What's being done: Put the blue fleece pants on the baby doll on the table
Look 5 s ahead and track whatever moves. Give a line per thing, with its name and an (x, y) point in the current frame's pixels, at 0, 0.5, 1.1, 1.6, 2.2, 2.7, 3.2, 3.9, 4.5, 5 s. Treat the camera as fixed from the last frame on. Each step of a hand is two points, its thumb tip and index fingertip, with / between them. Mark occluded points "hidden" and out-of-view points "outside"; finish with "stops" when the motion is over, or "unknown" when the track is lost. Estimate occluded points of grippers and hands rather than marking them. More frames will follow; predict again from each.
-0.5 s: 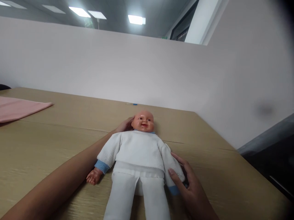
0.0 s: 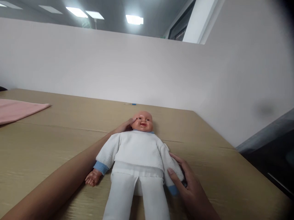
baby doll in white outfit: (138, 161) (139, 161) (138, 161) (139, 161) (138, 162) (138, 161) (138, 162) (132, 197) stops
right hand: (170, 166)/(169, 154) (170, 166)/(169, 155) (170, 167)/(168, 155) (170, 167)/(168, 155) (169, 167)/(168, 155) (169, 167)/(171, 155) (171, 161)/(175, 152) (213, 217)/(203, 200) outside outside

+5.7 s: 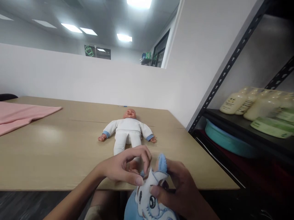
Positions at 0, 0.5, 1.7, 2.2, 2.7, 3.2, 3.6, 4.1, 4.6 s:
blue fleece pants: (149, 199) (139, 137) (135, 116) (138, 120) (137, 117) (138, 113) (137, 113) (138, 110) (137, 129)
left hand: (143, 193)/(146, 173) (141, 124)/(140, 123) (134, 108)/(133, 108) (132, 103)/(137, 103) (133, 109)/(139, 109) (132, 109)/(137, 112) (126, 117)/(125, 119) (130, 112)/(131, 113) (128, 128)/(127, 125)
right hand: (149, 185)/(153, 177) (159, 118)/(164, 117) (141, 122)/(135, 114) (137, 108)/(133, 109) (138, 122)/(131, 117) (138, 120)/(131, 111) (138, 112)/(134, 111) (142, 113)/(136, 112) (136, 132)/(135, 126)

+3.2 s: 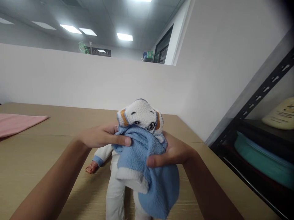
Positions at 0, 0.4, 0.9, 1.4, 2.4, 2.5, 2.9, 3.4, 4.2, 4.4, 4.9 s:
blue fleece pants: (146, 156) (144, 151) (146, 145) (143, 181) (134, 188) (134, 183) outside outside (131, 198) (131, 197) (135, 204)
left hand: (133, 142)/(142, 141) (122, 164)/(120, 161) (130, 148)/(132, 143) (127, 177)/(125, 165) (119, 184)/(118, 176) (120, 181)/(118, 175) (113, 218)/(114, 200) (108, 212)/(110, 200) (107, 184)/(113, 183) (107, 166)/(113, 171) (135, 174)/(134, 160)
right hand: (148, 167)/(131, 137) (144, 141)/(136, 132) (155, 150)/(140, 140) (142, 183)/(140, 169) (135, 180)/(138, 177) (134, 176)/(137, 174) (121, 217)/(124, 204) outside/(118, 201) (137, 186)/(134, 167) (144, 176)/(140, 164) (146, 177)/(140, 166)

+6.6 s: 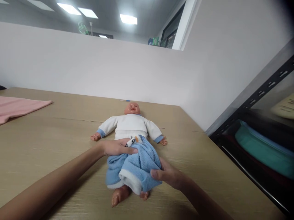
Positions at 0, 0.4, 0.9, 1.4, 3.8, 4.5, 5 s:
blue fleece pants: (136, 166) (135, 167) (136, 166) (135, 162) (138, 179) (138, 177) (137, 167)
left hand: (139, 151)/(142, 154) (141, 156)/(144, 156) (132, 159)/(141, 153) (130, 164)/(137, 160) (134, 175)/(144, 157) (135, 178)/(146, 155) (135, 168)/(143, 157)
right hand: (149, 172)/(138, 163) (144, 180)/(135, 166) (151, 162)/(139, 153) (150, 173)/(138, 162) (148, 189)/(150, 175) (150, 186)/(157, 173) (156, 169)/(157, 158)

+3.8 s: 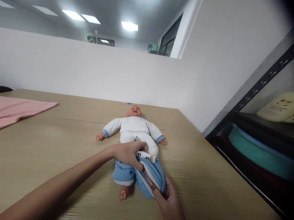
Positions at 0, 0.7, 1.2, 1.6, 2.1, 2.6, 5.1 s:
blue fleece pants: (142, 174) (141, 172) (141, 162) (137, 161) (140, 163) (137, 156) (135, 153)
left hand: (139, 169)/(147, 154) (139, 171)/(149, 153) (140, 162)/(146, 153) (142, 165)/(141, 156) (144, 162)/(142, 153) (127, 137)/(126, 138) (119, 131)/(118, 131)
right hand: (150, 182)/(152, 171) (152, 179)/(158, 169) (157, 164)/(158, 155) (155, 168)/(152, 154) (159, 150)/(156, 152) (151, 136)/(152, 139) unknown

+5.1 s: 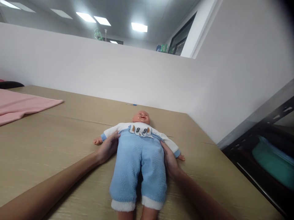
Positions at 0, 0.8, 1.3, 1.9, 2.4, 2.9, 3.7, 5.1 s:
left hand: (123, 136)/(121, 136) (123, 133)/(125, 134) (124, 129)/(123, 132) (123, 133)/(122, 134) (124, 132)/(125, 130) (125, 134)/(126, 132) (122, 130)/(122, 131) (119, 136)/(121, 133)

